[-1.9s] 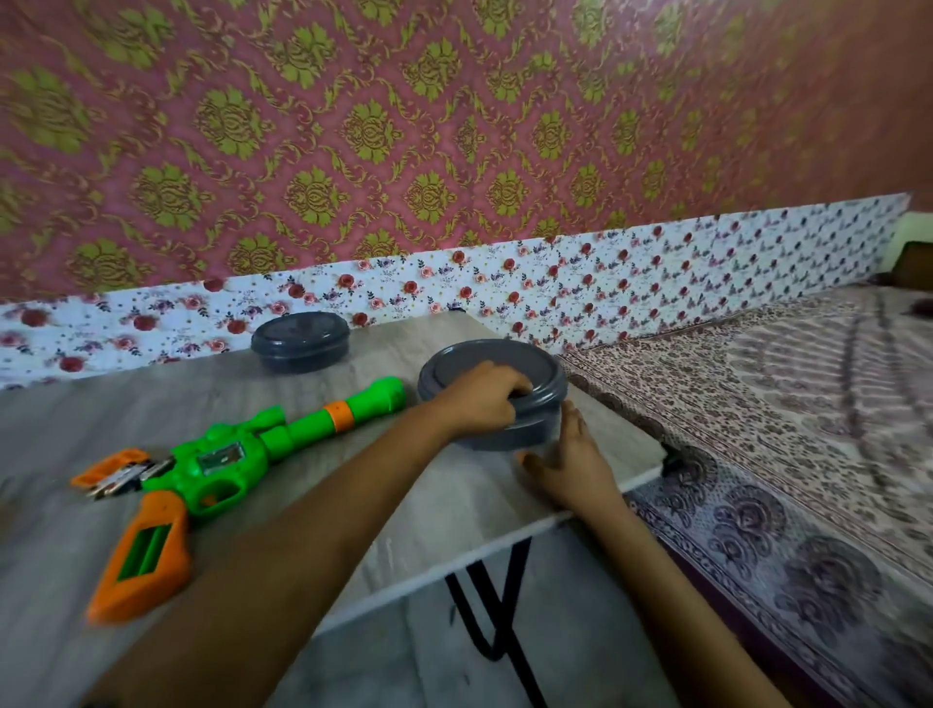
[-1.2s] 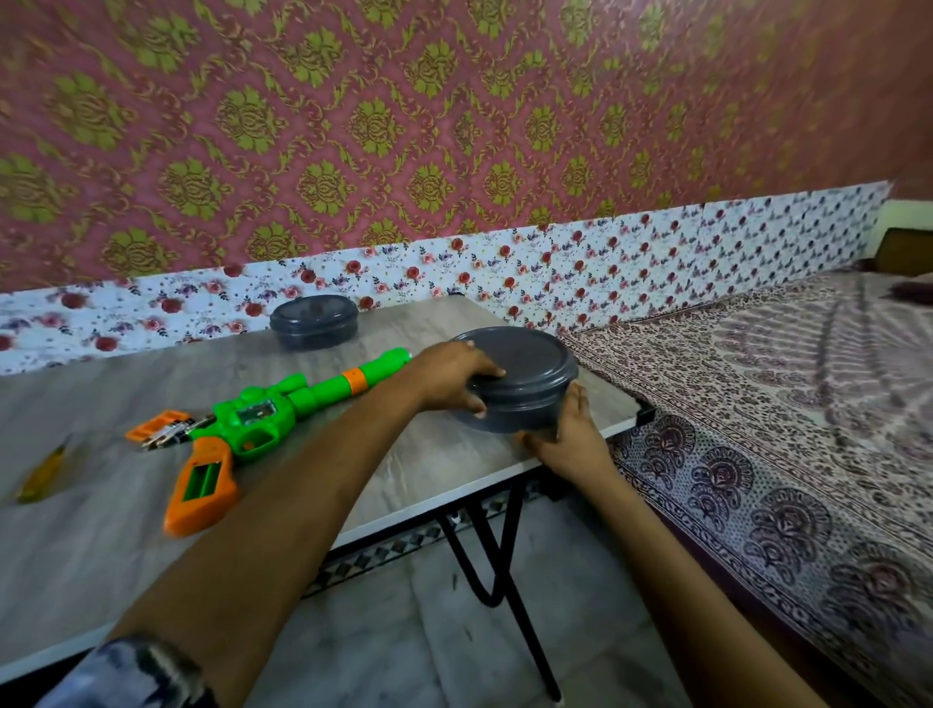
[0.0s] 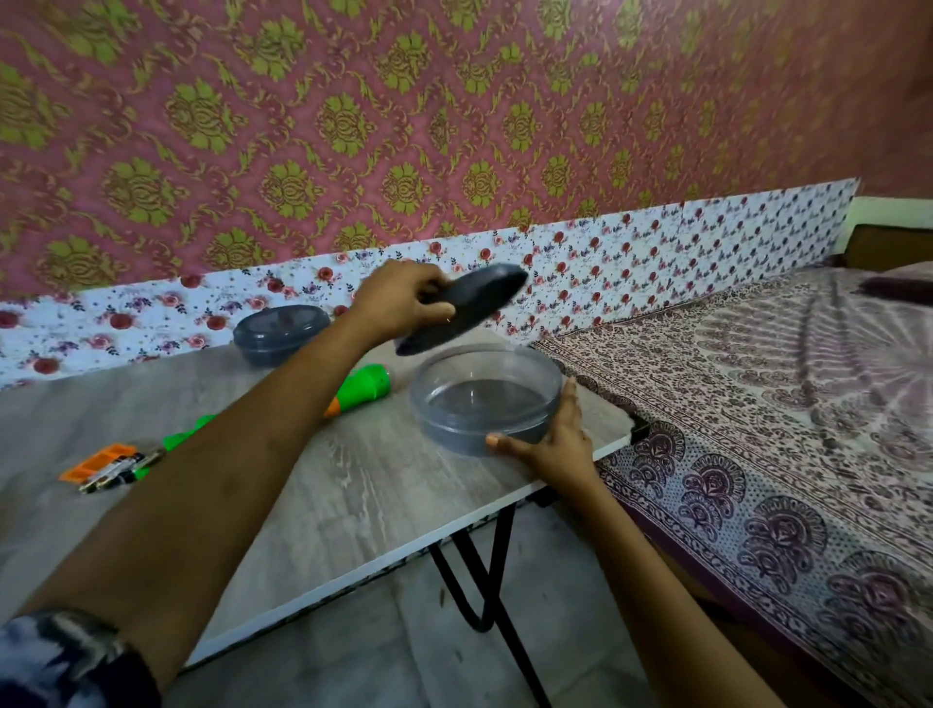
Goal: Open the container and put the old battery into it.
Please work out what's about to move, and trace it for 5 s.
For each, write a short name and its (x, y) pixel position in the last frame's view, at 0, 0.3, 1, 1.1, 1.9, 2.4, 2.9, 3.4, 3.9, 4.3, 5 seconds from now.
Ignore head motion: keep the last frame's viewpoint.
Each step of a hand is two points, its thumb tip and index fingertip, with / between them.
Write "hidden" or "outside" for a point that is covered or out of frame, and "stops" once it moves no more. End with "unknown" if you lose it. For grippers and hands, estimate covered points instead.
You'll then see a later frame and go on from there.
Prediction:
large dark grey lid: (464, 308) (378, 288) (414, 344) stops
black and white battery: (106, 474) (106, 474) (106, 474) (106, 474) (106, 474) (120, 468) (101, 489) (89, 492) (80, 494) (217, 389) (466, 411)
pair of black and white batteries: (137, 467) (137, 467) (137, 467) (137, 467) (137, 467) (129, 463) (124, 457) (118, 450) (112, 444) (279, 375) (498, 407)
left hand: (451, 311)/(448, 290) (363, 293)/(341, 289) (371, 350)/(351, 350) (360, 347)/(353, 350) outside (104, 469)/(114, 460) (102, 482)/(83, 490) (70, 503)/(77, 481) (63, 504)/(75, 481) (215, 395)/(220, 386) (468, 404)/(460, 394)
right hand: (481, 434)/(565, 374) (518, 376)/(555, 356) (525, 379)/(554, 355) (520, 377)/(552, 356) (155, 449)/(168, 423) (123, 463)/(134, 446) (135, 472)/(140, 453) (136, 452)/(129, 448) (106, 446)/(98, 434) (262, 362)/(267, 351) (482, 377)/(484, 378)

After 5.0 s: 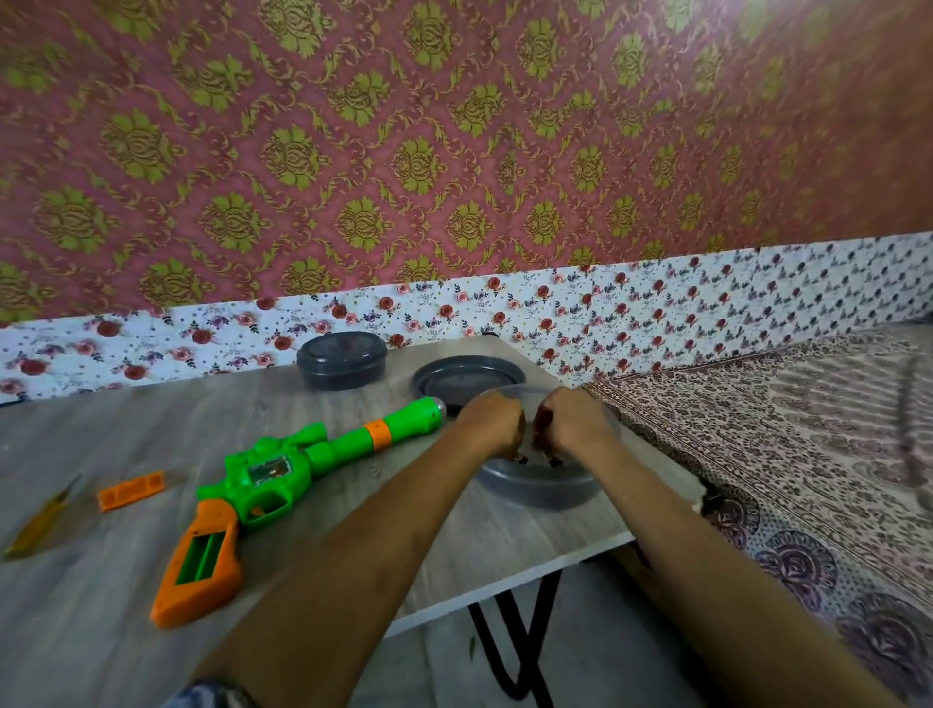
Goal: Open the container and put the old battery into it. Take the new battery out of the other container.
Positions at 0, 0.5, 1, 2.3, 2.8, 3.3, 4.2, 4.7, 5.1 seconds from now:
large translucent grey container: (542, 467) (542, 467) (534, 452) (542, 470) (535, 472) (533, 476) (536, 471) (531, 436) (485, 384)
large dark grey lid: (468, 380) (468, 380) (480, 375) (510, 412) (537, 417) (535, 421) (539, 419) (530, 390) (485, 351)
left hand: (520, 450)/(512, 438) (499, 417)/(508, 404) (468, 396)/(467, 394) (447, 389)/(458, 390) (478, 390)/(473, 394) (480, 391)/(482, 403) (493, 402)/(489, 399) (513, 423)/(513, 397) (469, 371)/(471, 354)
right hand: (538, 423)/(540, 423) (547, 419)/(554, 398) (566, 415)/(583, 388) (602, 388)/(606, 407) (596, 400)/(604, 432) (593, 404)/(598, 420) (594, 412)/(606, 418) (552, 434)/(577, 389) (501, 378)/(523, 344)

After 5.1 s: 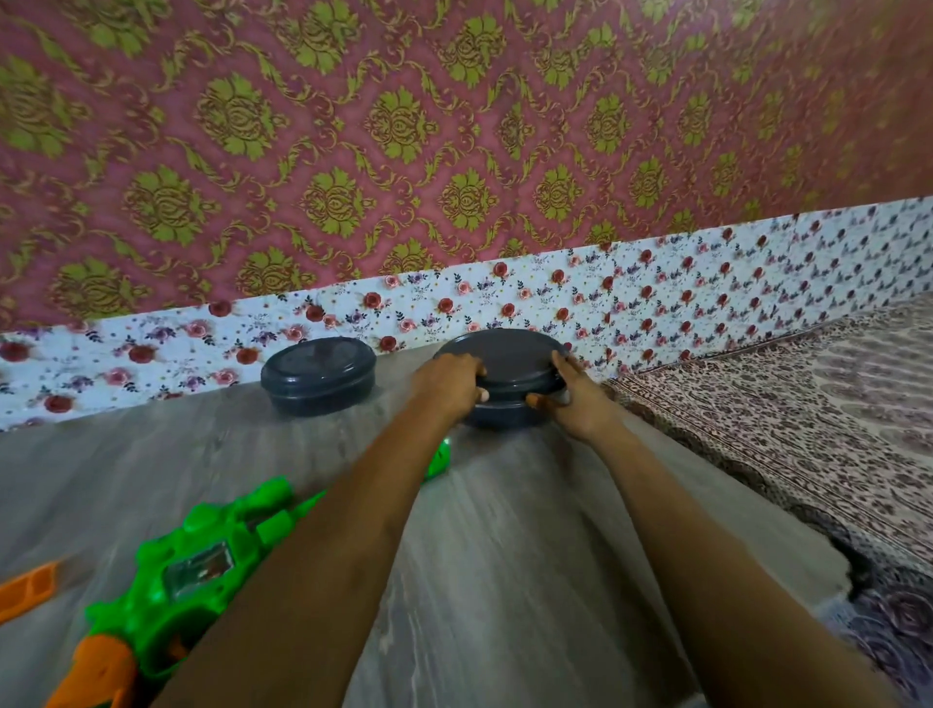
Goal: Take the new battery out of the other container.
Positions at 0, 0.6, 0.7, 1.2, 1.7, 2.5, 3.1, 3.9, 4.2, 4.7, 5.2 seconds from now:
large translucent grey container: (504, 401) (464, 356) stops
large dark grey lid: (501, 358) (463, 324) stops
small translucent grey container: (319, 391) (319, 391) (319, 391) (321, 391) (323, 377) (643, 553) (677, 569) (658, 566) (647, 530) (635, 520) (627, 516)
small dark grey lid: (318, 363) (318, 363) (318, 363) (318, 360) (317, 337) (640, 487) (683, 510) (690, 500) (631, 410) (534, 386) (538, 418)
left hand: (483, 387)/(484, 363) (458, 369)/(448, 330) (455, 363)/(440, 318) (311, 361)/(286, 365) (297, 346)/(283, 352) (583, 502)/(567, 487) (656, 577)/(646, 463) (634, 537)/(643, 486) (572, 421)/(575, 377) (491, 390)/(480, 375) (479, 401)/(473, 400)
right hand: (527, 394)/(551, 347) (480, 350)/(507, 317) (484, 351)/(507, 322) (371, 363)/(384, 360) (341, 345)/(371, 349) (704, 545)/(699, 502) (630, 618)/(744, 481) (618, 598)/(726, 486) (626, 585)/(736, 478) (699, 499)/(717, 462) (701, 499)/(720, 461)

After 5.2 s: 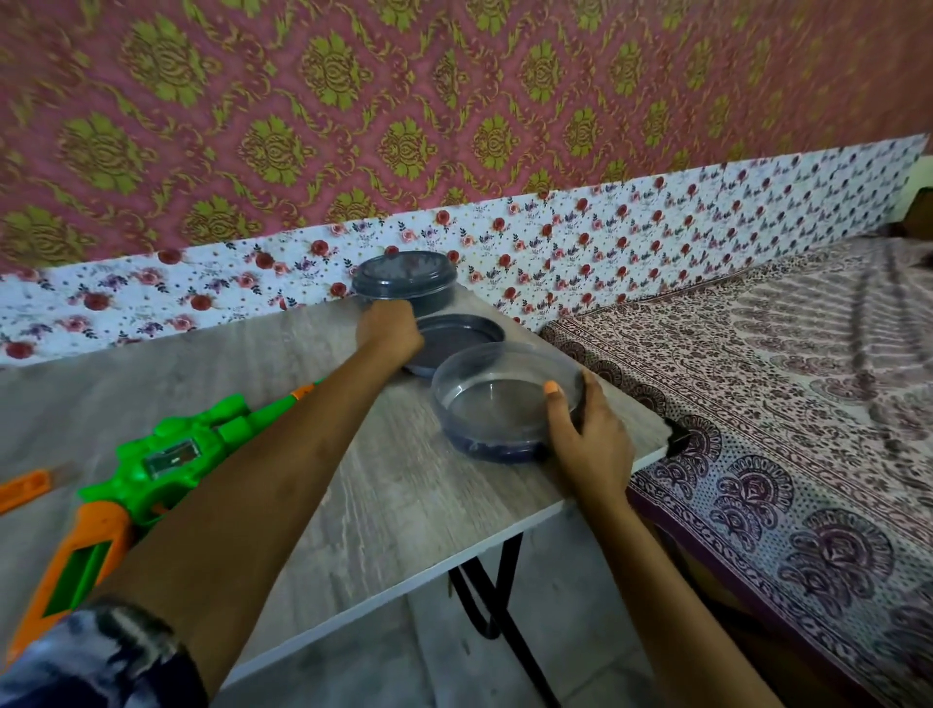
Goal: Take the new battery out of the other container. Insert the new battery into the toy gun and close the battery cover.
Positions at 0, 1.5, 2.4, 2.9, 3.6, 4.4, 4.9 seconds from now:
small dark grey lid: (453, 340) (425, 350) stops
green and orange toy gun: (172, 460) (172, 460) (172, 460) (172, 460) (172, 460) (172, 460) (153, 447)
blue battery: hidden hidden (441, 409) (406, 314) (133, 459) (231, 412) (218, 443)
pair of blue batteries: (506, 450) (511, 456) (502, 432) (444, 338) (185, 468) (219, 453) (205, 476)
left hand: (407, 329)/(403, 330) (472, 421)/(477, 421) (443, 401)/(446, 393) (382, 323)/(392, 308) (133, 480)/(108, 483) (104, 447)/(116, 447) (125, 488)/(112, 509)
right hand: (555, 385)/(586, 365) (483, 447)/(503, 446) (494, 433)/(497, 432) (442, 346)/(434, 343) (191, 463)/(149, 468) (218, 430)/(192, 431) (206, 458)/(184, 458)

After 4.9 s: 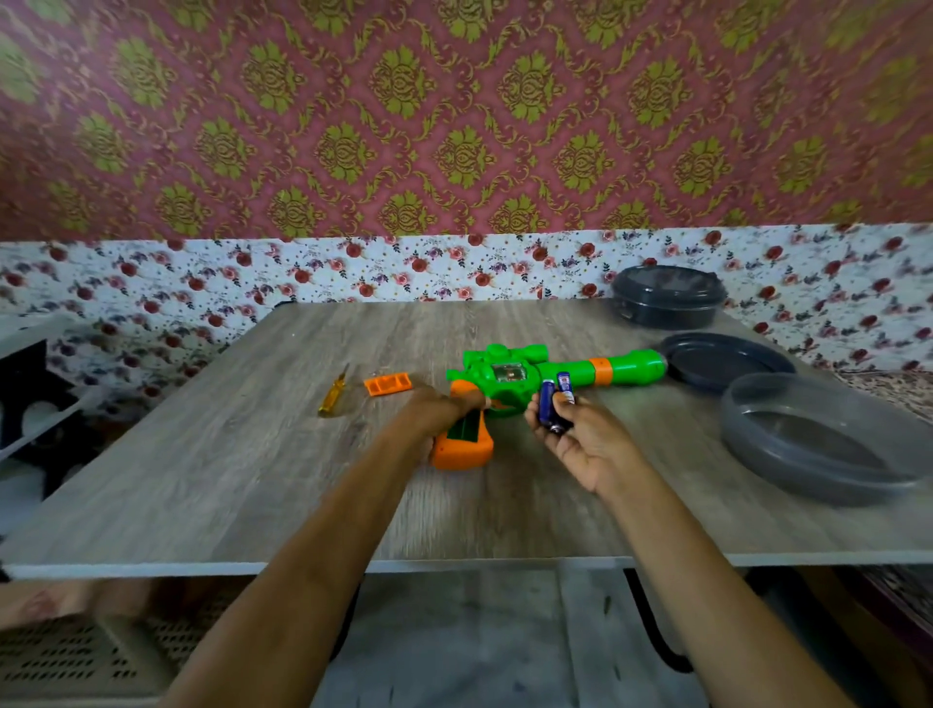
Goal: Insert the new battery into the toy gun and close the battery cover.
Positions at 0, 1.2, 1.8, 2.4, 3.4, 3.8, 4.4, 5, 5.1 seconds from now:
green and orange toy gun: (506, 377) (476, 329) (462, 322) (468, 323) (475, 330) stops
blue battery: (564, 387) (520, 361) (490, 380) (460, 387) (460, 393) (460, 394) (454, 399) stops
pair of blue batteries: (550, 409) (536, 401) (504, 393) (481, 405) (486, 404) (490, 370) (528, 387) (542, 389) (532, 383)
left hand: (485, 400)/(475, 412) (466, 362)/(459, 361) (435, 338)/(448, 350) (443, 339)/(453, 353) (453, 346)/(456, 363) stops
right hand: (547, 396)/(543, 390) (522, 370)/(506, 364) (471, 375)/(474, 357) (455, 387)/(454, 367) (460, 404)/(459, 388) (460, 368)/(477, 355) (531, 387)/(518, 373) (544, 388)/(526, 374) (537, 382)/(520, 365)

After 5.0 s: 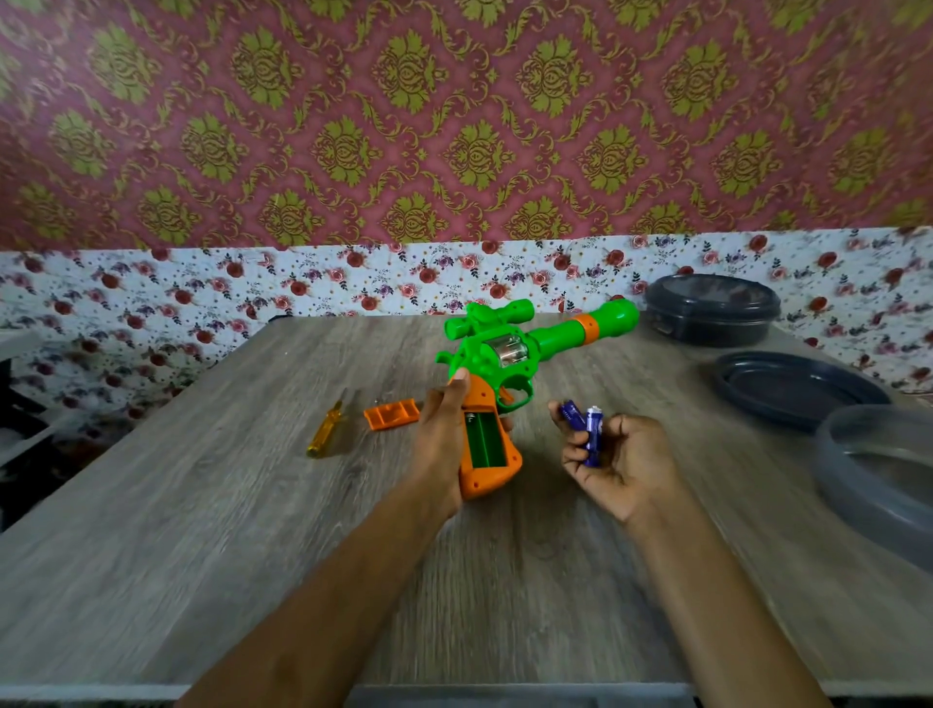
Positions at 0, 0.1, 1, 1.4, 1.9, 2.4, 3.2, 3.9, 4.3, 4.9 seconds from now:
green and orange toy gun: (504, 352) (505, 353) (496, 354) (494, 352) (490, 353) (482, 337) (481, 339) (484, 340) (485, 340) (476, 347)
blue battery: (475, 439) (476, 440) (468, 429) (468, 433) (474, 433) (463, 426) stops
pair of blue batteries: (585, 428) (572, 420) (501, 445) (508, 455) (504, 454) (543, 412) (549, 390) (552, 400) (504, 402) (494, 423)
left hand: (466, 372)/(477, 386) (467, 371)/(478, 386) (459, 373)/(474, 392) (458, 373)/(469, 389) (463, 378)/(467, 399) (450, 359)/(462, 372) (447, 363)/(460, 376) (449, 365)/(460, 378) (453, 365)/(467, 385) (445, 365)/(463, 385)
right hand: (588, 428)/(563, 408) (578, 419)/(557, 397) (462, 445)/(469, 426) (470, 451)/(469, 441) (497, 457)/(489, 455) (543, 412)/(532, 391) (547, 386)/(534, 387) (542, 390)/(541, 374) (500, 410)/(520, 392) (478, 426)/(478, 405)

